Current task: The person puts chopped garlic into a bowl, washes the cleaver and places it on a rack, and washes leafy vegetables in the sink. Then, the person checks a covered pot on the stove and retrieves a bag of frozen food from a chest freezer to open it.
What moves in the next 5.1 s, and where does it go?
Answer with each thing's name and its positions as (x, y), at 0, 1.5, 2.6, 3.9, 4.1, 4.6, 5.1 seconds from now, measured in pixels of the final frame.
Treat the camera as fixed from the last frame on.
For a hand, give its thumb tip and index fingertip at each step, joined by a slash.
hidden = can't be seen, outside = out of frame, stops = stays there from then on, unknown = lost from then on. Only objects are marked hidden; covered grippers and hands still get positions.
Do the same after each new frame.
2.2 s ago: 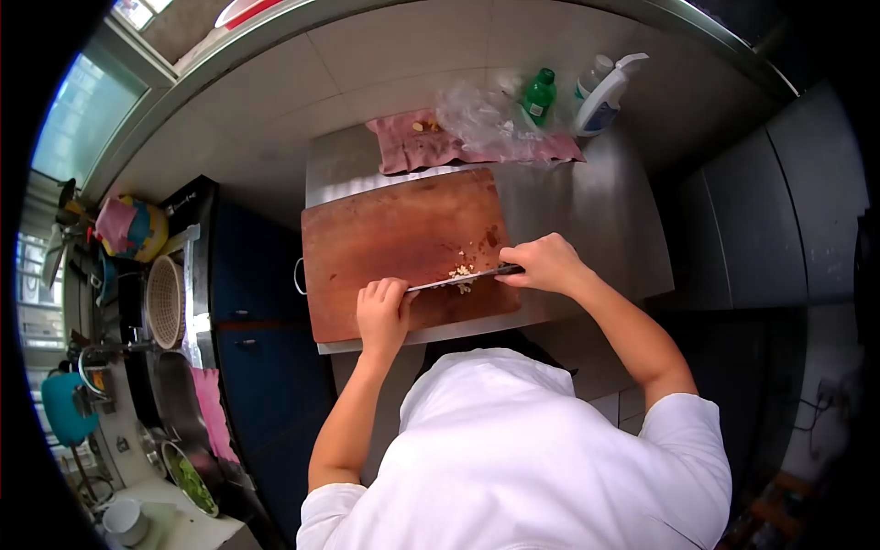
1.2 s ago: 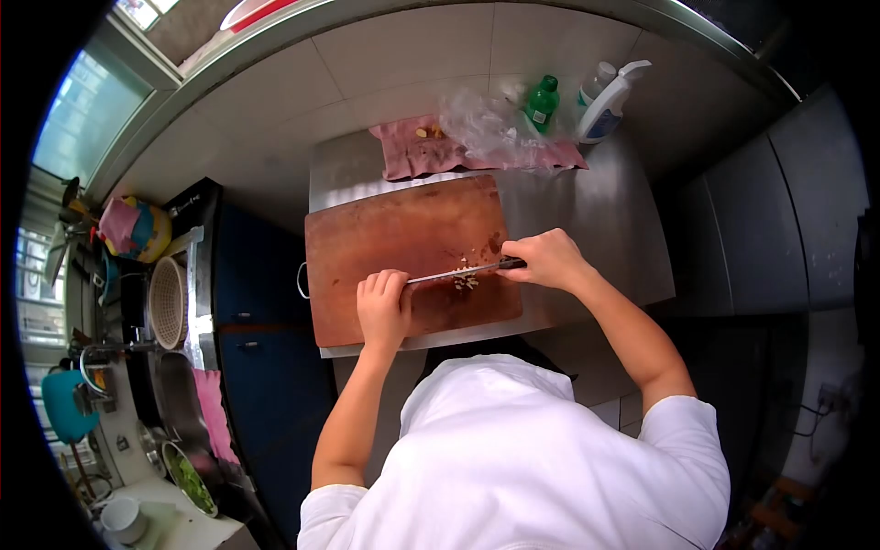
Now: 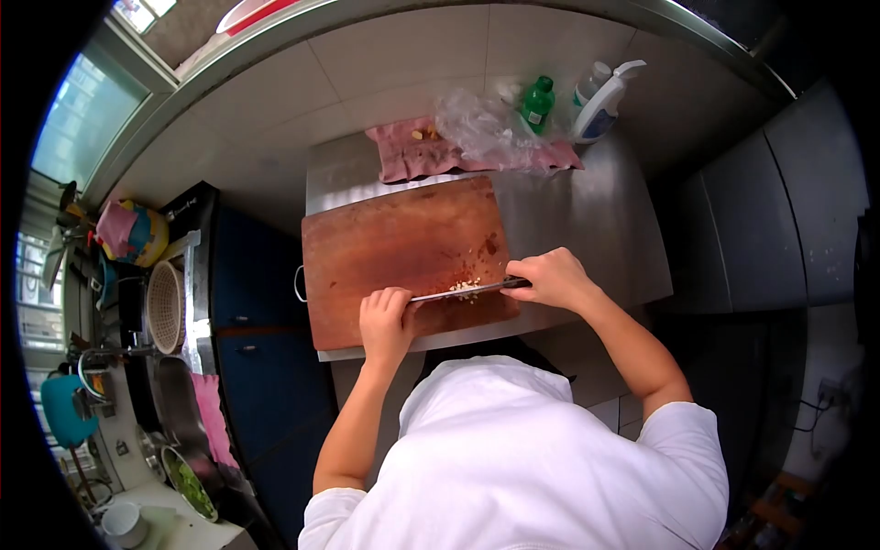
cleaver with dark wooden handle: (469, 290) (456, 249) (520, 249) (489, 306) (479, 294) (404, 287) (417, 274)
chopped garlic: (466, 289) (466, 289) (466, 289) (442, 271) (439, 268) (391, 283) (354, 295)
left hand: (413, 301)/(408, 296) (423, 260)/(431, 260) (443, 287)/(445, 280) (479, 270)/(458, 243) (408, 247)/(401, 224) (361, 243)/(375, 236) (337, 281)/(342, 273)
right hand: (510, 291)/(522, 277) (508, 278)/(516, 280) (550, 286)/(550, 300) (495, 349)/(494, 360) (499, 339)/(497, 351) (453, 336)/(461, 320) (482, 308)/(482, 292)

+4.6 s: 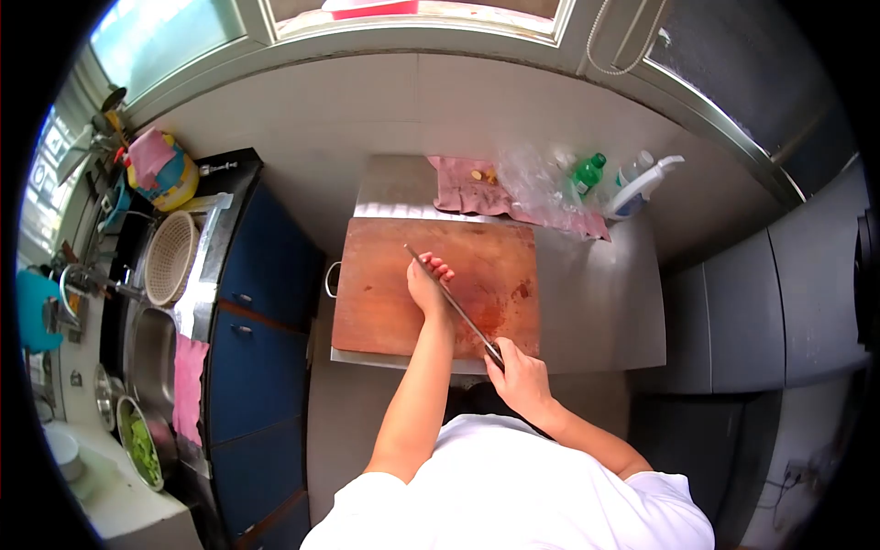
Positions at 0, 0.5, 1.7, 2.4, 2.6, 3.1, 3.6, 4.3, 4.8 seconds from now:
cleaver with dark wooden handle: (455, 305) (480, 300) (429, 343) hidden hidden hidden hidden hidden hidden
chopped garlic: (441, 301) (396, 299) (352, 516) outside outside hidden hidden hidden hidden
left hand: (413, 256)/(426, 254) (380, 285)/(387, 279) (328, 536)/(324, 532) outside outside unknown
right hand: (490, 359)/(500, 346) (523, 338)/(524, 325) (484, 290)/(480, 275) (359, 548)/(360, 547) outside outside outside outside outside

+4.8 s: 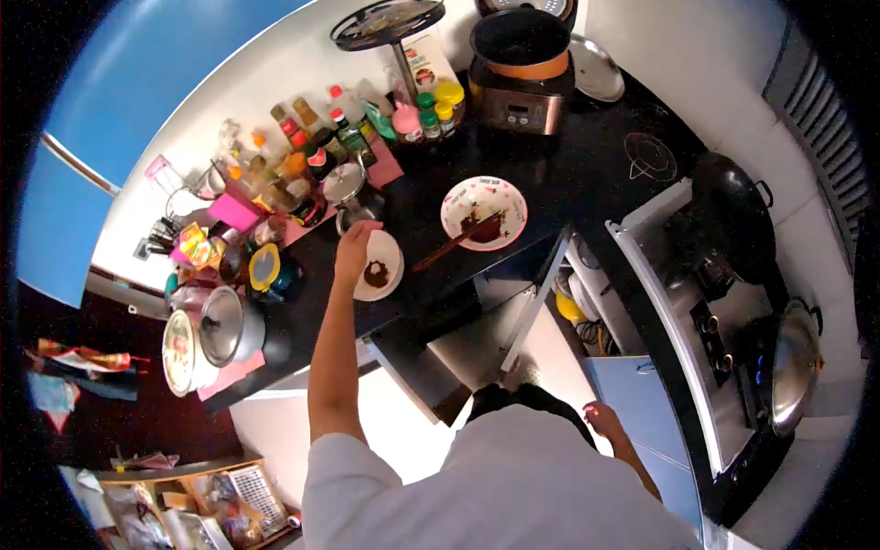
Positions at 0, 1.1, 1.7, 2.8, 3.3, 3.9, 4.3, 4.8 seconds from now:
left hand: (369, 223)/(376, 227) (476, 145)/(491, 142) (482, 186)/(485, 169) outside outside unknown
right hand: (588, 411)/(584, 409) (590, 403)/(589, 401) (591, 408)/(591, 404) outside outside unknown

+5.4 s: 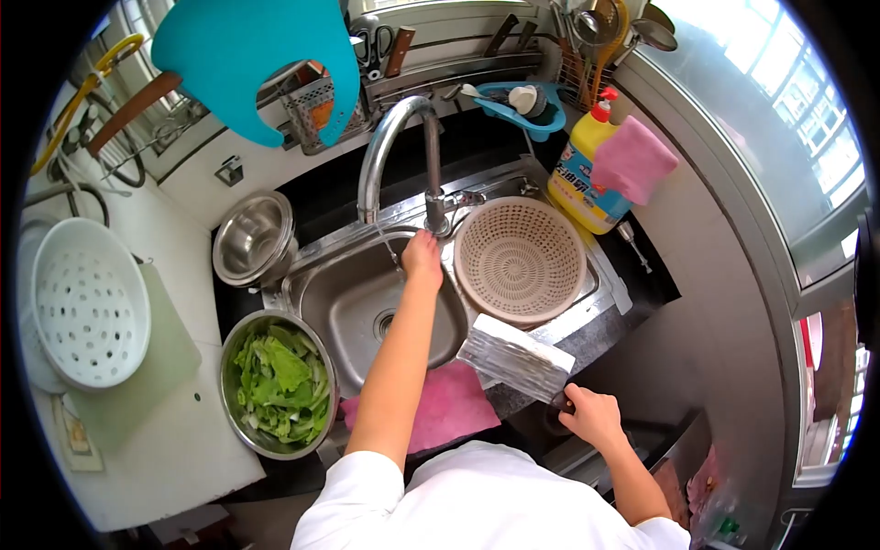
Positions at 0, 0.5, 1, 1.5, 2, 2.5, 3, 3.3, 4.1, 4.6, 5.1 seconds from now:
cleaver with dark wooden handle: (523, 362) (514, 362) (544, 320) (563, 342) (472, 342) (367, 336) (388, 348) (394, 336) (381, 334) (374, 326) (373, 335)
left hand: (420, 228)/(425, 228) (400, 243)/(404, 251) (441, 243)/(435, 235) (440, 234)/(443, 231) (380, 294)/(384, 297) (369, 324)/(382, 316) (393, 312)/(381, 310) (346, 313)/(348, 316) (370, 302)/(356, 305) (371, 309)/(356, 312) (386, 299)/(377, 302)
right hand: (564, 412)/(571, 398) (564, 403)/(567, 388) (583, 368)/(591, 352) (600, 390)/(607, 379) (527, 367)/(529, 354) (406, 346)/(407, 343) (427, 356)/(428, 350) (435, 343)/(444, 338) (411, 334)/(402, 352) (399, 328)/(393, 347) (399, 330)/(395, 348)

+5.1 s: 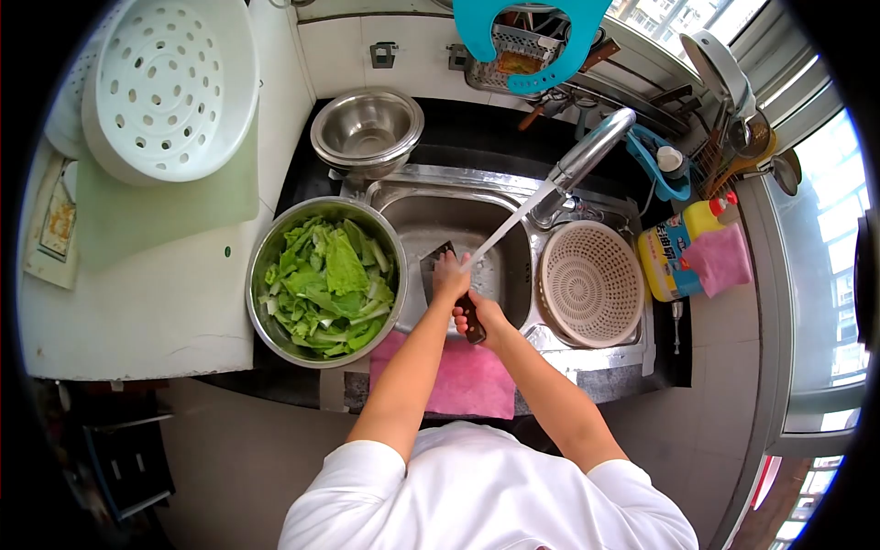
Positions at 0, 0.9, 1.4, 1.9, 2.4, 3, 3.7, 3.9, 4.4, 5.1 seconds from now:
cleaver with dark wooden handle: (451, 282) (434, 279) (446, 278) (518, 280) (635, 277) (669, 271) (736, 142) (697, 83) (655, 61) (627, 77)
left hand: (465, 254)/(450, 252) (443, 282)/(438, 280) (457, 279)/(457, 278) (474, 304)/(479, 307) (459, 333)/(452, 333) (460, 333)/(453, 333) (459, 335)/(453, 336) (458, 335)/(453, 335) stops
right hand: (472, 289)/(461, 304) (541, 263)/(543, 253) (563, 267)/(569, 249) (567, 290)/(569, 283) (683, 277)/(695, 268) (727, 268)/(731, 259) (766, 127)/(761, 113) (724, 68)/(716, 63) (672, 40)/(663, 38) (652, 77)/(636, 59)

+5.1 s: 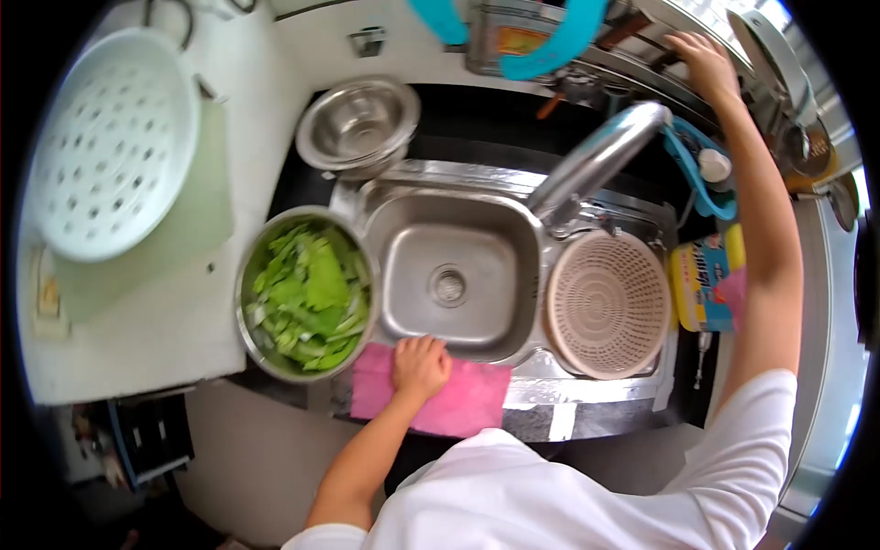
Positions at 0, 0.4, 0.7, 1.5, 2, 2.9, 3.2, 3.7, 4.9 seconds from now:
steel bowl of leafy greens: (308, 294) (308, 294) (307, 294) (448, 275) stops
left hand: (443, 355)/(440, 346) (436, 363)/(436, 344) (277, 371)/(262, 356) (379, 295)/(370, 288) (396, 308)/(387, 292) (410, 337)/(409, 331) (409, 337)/(407, 332) (409, 339)/(407, 334) (409, 340)/(406, 340)
right hand: (695, 60)/(673, 36) (467, 286)/(471, 263) (358, 254)/(374, 230) (519, 282)/(527, 267) (497, 279)/(504, 257) (441, 269)/(438, 250) (425, 271)/(420, 250) (408, 281)/(411, 247) (446, 262)/(441, 257)

